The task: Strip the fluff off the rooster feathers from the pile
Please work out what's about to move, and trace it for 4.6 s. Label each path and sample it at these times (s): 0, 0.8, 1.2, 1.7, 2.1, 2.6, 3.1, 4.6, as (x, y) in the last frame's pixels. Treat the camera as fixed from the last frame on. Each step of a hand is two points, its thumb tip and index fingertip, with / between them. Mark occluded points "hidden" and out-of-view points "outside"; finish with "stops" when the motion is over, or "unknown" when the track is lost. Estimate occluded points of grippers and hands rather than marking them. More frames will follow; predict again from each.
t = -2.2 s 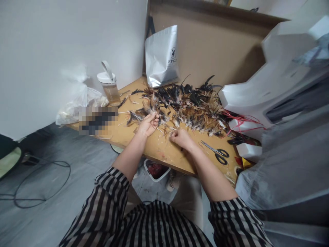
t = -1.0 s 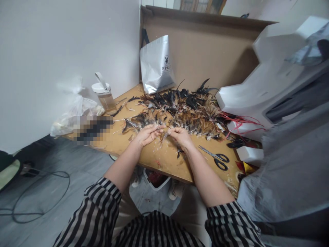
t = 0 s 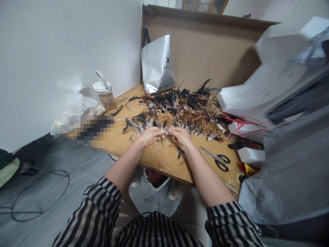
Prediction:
thin white string: (162, 139) (162, 144) (162, 143) (162, 143) (162, 143) (168, 135) (193, 127) (174, 132)
right hand: (169, 131)/(168, 132) (167, 131)/(167, 132) (167, 131)/(168, 132) (167, 132)/(168, 134) (167, 133)/(167, 133) (176, 128)/(177, 128) (217, 122)/(220, 123) (184, 126)/(185, 127)

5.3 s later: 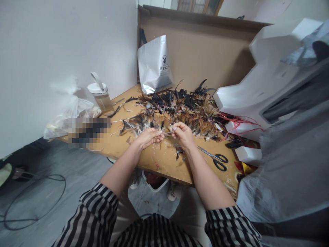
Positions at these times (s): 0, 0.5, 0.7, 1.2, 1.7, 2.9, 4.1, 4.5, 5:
small bunch of brown rooster feathers: (162, 127) (163, 128) (164, 129) (168, 137) (166, 129) (171, 127) (169, 137) (165, 125) (163, 127)
left hand: (163, 133)/(163, 136) (167, 136)/(165, 139) (167, 137)/(165, 141) (168, 144)/(166, 147) (165, 132)/(165, 134) (165, 133)/(166, 137) (167, 141)/(166, 145) (162, 132)/(164, 132) (163, 133)/(163, 134)
right hand: (174, 127)/(174, 128) (174, 126)/(173, 125) (172, 129)/(171, 127) (162, 133)/(161, 133) (167, 130)/(169, 130) unknown

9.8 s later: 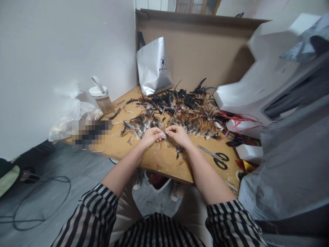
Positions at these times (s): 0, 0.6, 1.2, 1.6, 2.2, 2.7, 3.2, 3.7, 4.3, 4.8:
right hand: (166, 132)/(165, 133) (166, 135)/(165, 136) (165, 135)/(165, 136) (166, 135)/(166, 137) (167, 137)/(167, 139) (166, 138)/(166, 140) (166, 138)/(166, 139) (166, 140)/(167, 142) (165, 140)/(167, 141) (166, 137)/(166, 139)

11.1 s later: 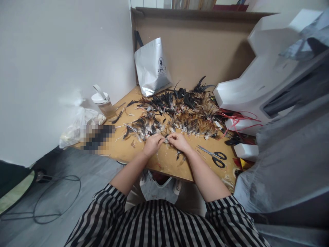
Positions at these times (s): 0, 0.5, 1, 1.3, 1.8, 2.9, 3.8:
small bunch of brown rooster feathers: (166, 136) (167, 134) (167, 134) (168, 131) (168, 123) (172, 128) (170, 132)
left hand: (164, 140)/(165, 141) (163, 140)/(163, 141) (162, 140)/(162, 142) (166, 139)/(165, 138) (166, 131)/(164, 130) (170, 137)/(169, 138) (170, 137)/(168, 140)
right hand: (168, 139)/(167, 140) (172, 137)/(171, 138) (173, 136)/(171, 137) (171, 134)/(169, 134) (178, 127)/(176, 127) (171, 133)/(171, 134) (172, 133)/(175, 137)

